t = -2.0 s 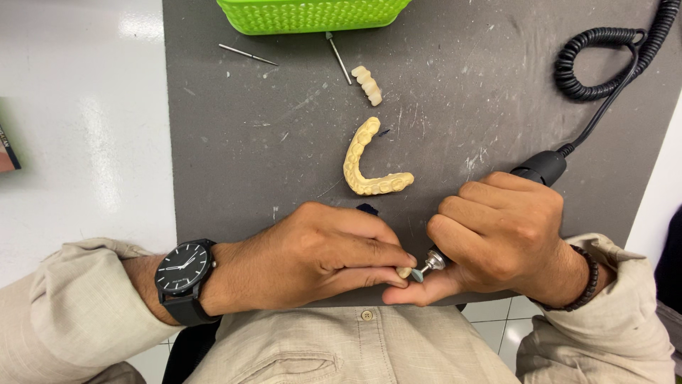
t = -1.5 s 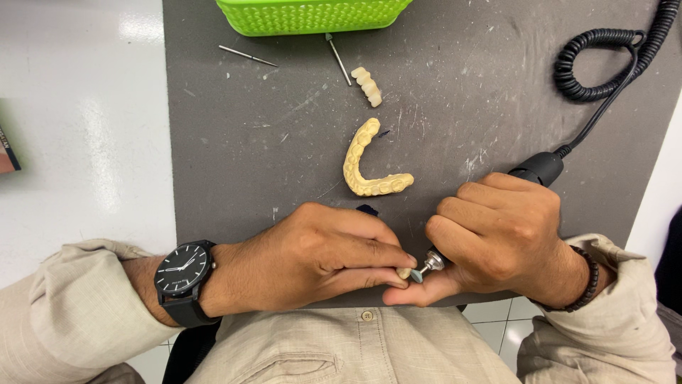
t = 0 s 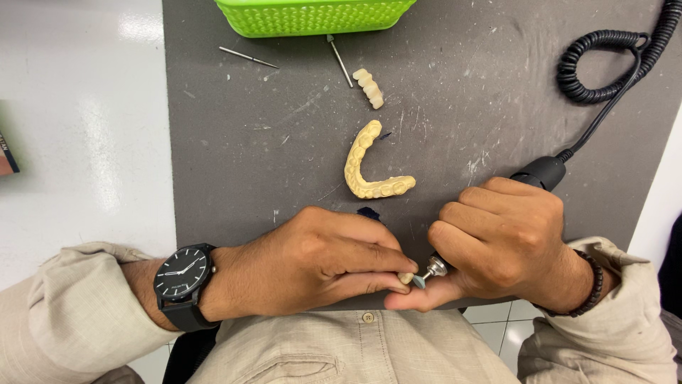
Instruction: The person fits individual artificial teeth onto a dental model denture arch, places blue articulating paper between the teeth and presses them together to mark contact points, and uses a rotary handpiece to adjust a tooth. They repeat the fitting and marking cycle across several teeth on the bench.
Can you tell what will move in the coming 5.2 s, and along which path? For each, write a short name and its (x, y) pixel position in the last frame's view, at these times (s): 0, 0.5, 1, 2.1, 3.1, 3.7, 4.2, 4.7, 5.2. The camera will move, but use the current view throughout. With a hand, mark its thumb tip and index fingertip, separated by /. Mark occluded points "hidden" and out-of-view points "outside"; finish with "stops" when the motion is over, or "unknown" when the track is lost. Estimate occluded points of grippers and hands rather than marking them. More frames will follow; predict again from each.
black rotary handpiece: (532, 178) (531, 179) (513, 204) (551, 109) stops
yellow dental arch model: (363, 189) (363, 189) (363, 189) (377, 188) (362, 181) (380, 189) (365, 195) stops
single artificial tooth: (405, 277) (405, 278) (404, 272) (389, 213) (383, 203) (377, 205) (377, 196) stops
blue articulating paper: (369, 213) (369, 213) (369, 213) (369, 213) (444, 181) (436, 175) (433, 157) (429, 165) (416, 169)
left hand: (394, 296)/(412, 273) (394, 296)/(412, 274) (394, 291)/(413, 264) (383, 226)/(387, 204) (382, 216)/(381, 196) (380, 224)/(372, 206) (379, 213)/(373, 194) stops
right hand: (380, 302)/(475, 257) (381, 303)/(474, 257) (416, 282)/(479, 235) (400, 224)/(419, 203) (452, 189)/(464, 183) (437, 184)/(437, 154) (443, 162)/(447, 151) (431, 176)/(434, 146) (428, 174)/(433, 166)

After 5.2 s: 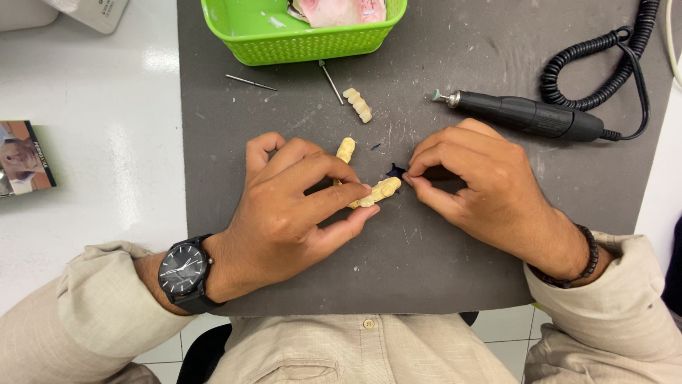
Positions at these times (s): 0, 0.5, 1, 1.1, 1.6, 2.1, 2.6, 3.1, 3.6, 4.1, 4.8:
yellow dental arch model: (357, 202) (345, 185) (361, 202) (363, 202) (359, 200) (343, 190) (348, 191) (377, 184) (340, 192) (362, 185) (377, 178)
single artificial tooth: (367, 202) (376, 202) (376, 199) (378, 198) (376, 192) (375, 189) (376, 189) (374, 190) hidden hidden hidden
blue articulating paper: (396, 172) (401, 195) (394, 195) (394, 192) (391, 188) (397, 183) (396, 185) (398, 183) (401, 182) (414, 159) (418, 155)
left hand: (369, 218)/(362, 198) (377, 217)/(371, 200) (378, 212)/(367, 197) (381, 207)/(370, 193) (376, 204)/(368, 190) (376, 210)/(370, 195) (374, 209)/(368, 202) (377, 209)/(369, 203) (371, 210)/(370, 198) (360, 198)/(368, 172) (365, 205)/(370, 181)
right hand: (415, 178)/(418, 170) (413, 199)/(428, 188) (401, 200)/(424, 203) (402, 199)/(432, 204) (401, 195)/(435, 205) (407, 189)/(442, 199) (405, 191)/(437, 199) (408, 189)/(436, 196) (409, 187)/(435, 194) (424, 161)/(445, 158) (430, 154)/(449, 151)

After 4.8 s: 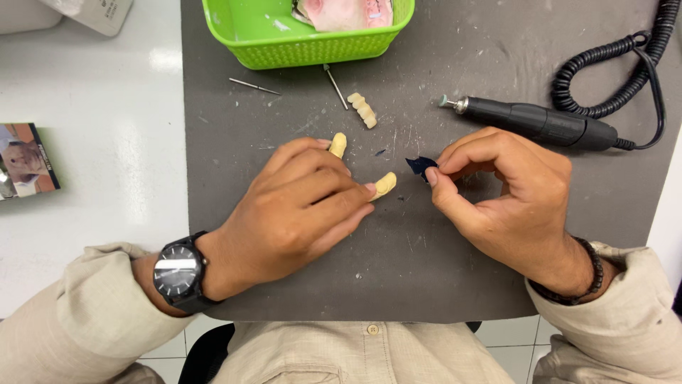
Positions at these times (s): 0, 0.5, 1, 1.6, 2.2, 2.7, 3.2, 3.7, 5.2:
yellow dental arch model: (378, 188) (377, 189) (375, 197) (366, 208) (346, 167) (371, 209) (363, 209) (338, 181) (371, 205)
single artificial tooth: hidden hidden hidden hidden (369, 217) (388, 204) (391, 230) hidden hidden
blue articulating paper: (421, 166) (393, 201) (391, 216) (402, 163) (402, 163) (402, 163) (402, 163) (402, 163) (399, 157)
left hand: (365, 215)/(371, 192) (370, 223)/(375, 197) (369, 228)/(381, 207) (337, 239)/(331, 232) (346, 238)/(334, 235) (347, 234)/(349, 224) (373, 257)/(379, 232) (357, 257)/(369, 230) (365, 215)/(363, 200)
right hand: (434, 164)/(454, 162) (405, 209)/(419, 207) (398, 221)/(411, 216) (401, 188)/(407, 171) (376, 225)/(373, 207) (389, 210)/(391, 189) (398, 242)/(403, 216) (407, 268)/(398, 218) (418, 153)/(422, 144)

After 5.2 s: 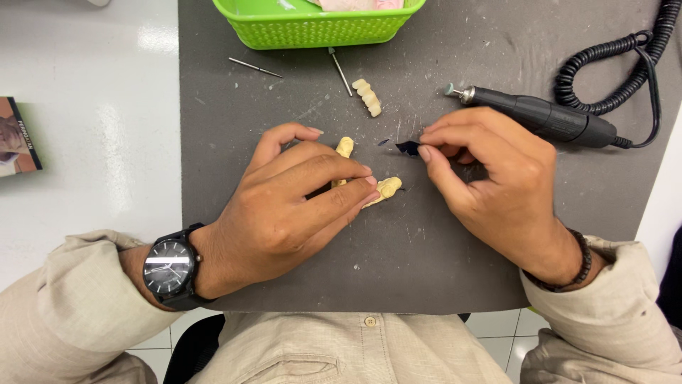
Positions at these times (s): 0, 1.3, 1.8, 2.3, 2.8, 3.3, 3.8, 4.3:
yellow dental arch model: (377, 195) (385, 186) stops
blue articulating paper: (408, 147) (387, 197) (392, 198) stops
left hand: (370, 205)/(369, 190) (378, 219)/(373, 210) (378, 218)/(376, 207) (380, 218)/(377, 209) (374, 219)/(377, 209) (380, 219)/(378, 204) (376, 221)/(381, 207) (377, 222)/(375, 210)
right hand: (423, 145)/(428, 135) (396, 208)/(416, 209) (397, 206)/(417, 206) (394, 205)/(413, 204) (397, 203)/(416, 201) (400, 204)/(419, 202) (401, 204)/(420, 204) (396, 208)/(414, 207)

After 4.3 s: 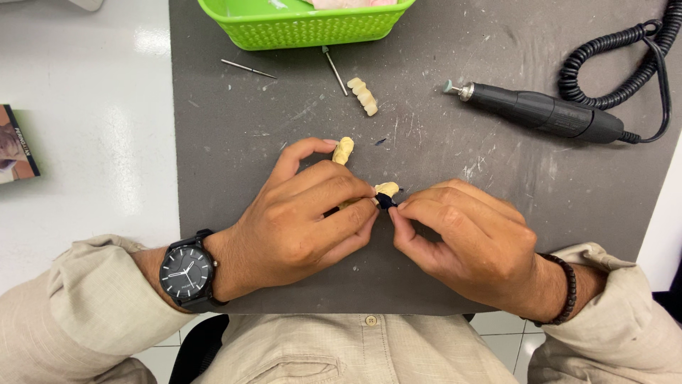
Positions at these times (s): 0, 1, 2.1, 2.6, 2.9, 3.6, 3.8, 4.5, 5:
yellow dental arch model: (384, 189) (384, 190) (376, 185) (378, 182) (380, 181) (379, 180) (379, 181) (375, 181) (372, 196)
single artificial tooth: (375, 201) (376, 200) (362, 186) (369, 195) (374, 194) (374, 193) (375, 193) (378, 190) (380, 188)
blue articulating paper: (385, 201) (387, 201) (385, 201) (379, 195) (382, 194) (382, 193) (382, 195) (386, 198) (399, 184)
left hand: (372, 222)/(370, 210) (375, 225)/(374, 209) (367, 206)/(360, 187) (368, 219)/(364, 203) (372, 215)/(370, 199) (370, 215)/(371, 203) (369, 214)/(369, 206) (358, 217)/(369, 187) (368, 221)/(376, 188)
right hand: (392, 208)/(409, 207) (391, 210)/(410, 209) (391, 205)/(414, 211) (386, 205)/(408, 210) (387, 206)/(407, 209) (386, 208)/(405, 209) (388, 207)/(404, 208) (408, 189)/(409, 168) (418, 182)/(417, 159)

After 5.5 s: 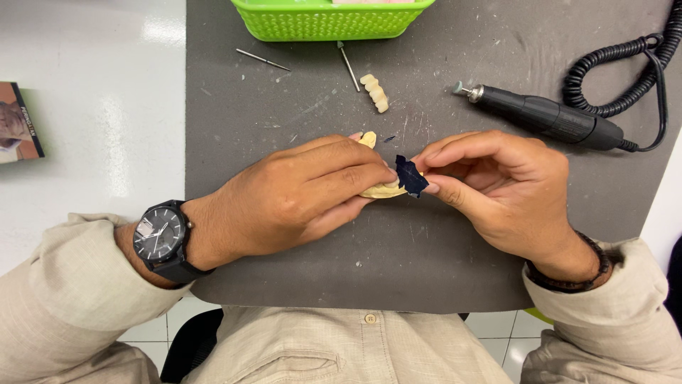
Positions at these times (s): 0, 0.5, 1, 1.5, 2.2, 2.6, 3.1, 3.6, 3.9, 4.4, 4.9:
yellow dental arch model: (379, 191) (359, 192) (363, 190) (382, 187) (382, 187) (377, 194) (377, 203) stops
blue articulating paper: (410, 176) (396, 186) (392, 189) (389, 197) (390, 204) (393, 203) (401, 207) hidden hidden hidden hidden
left hand: (362, 205)/(388, 177) (364, 209)/(380, 196) (363, 205)/(381, 193) (376, 213)/(378, 192) (374, 216)/(373, 196) (372, 216)/(380, 189) (369, 217)/(356, 200) (374, 220)/(377, 189) (371, 216)/(376, 193) (368, 215)/(367, 200) (370, 218)/(371, 198)
right hand: (431, 180)/(433, 157) (406, 191)/(416, 172) (397, 197)/(406, 189) (398, 211)/(400, 191) (385, 220)/(397, 188) (385, 233)/(401, 184) (397, 218)/(410, 192) (393, 208)/(391, 195) stops

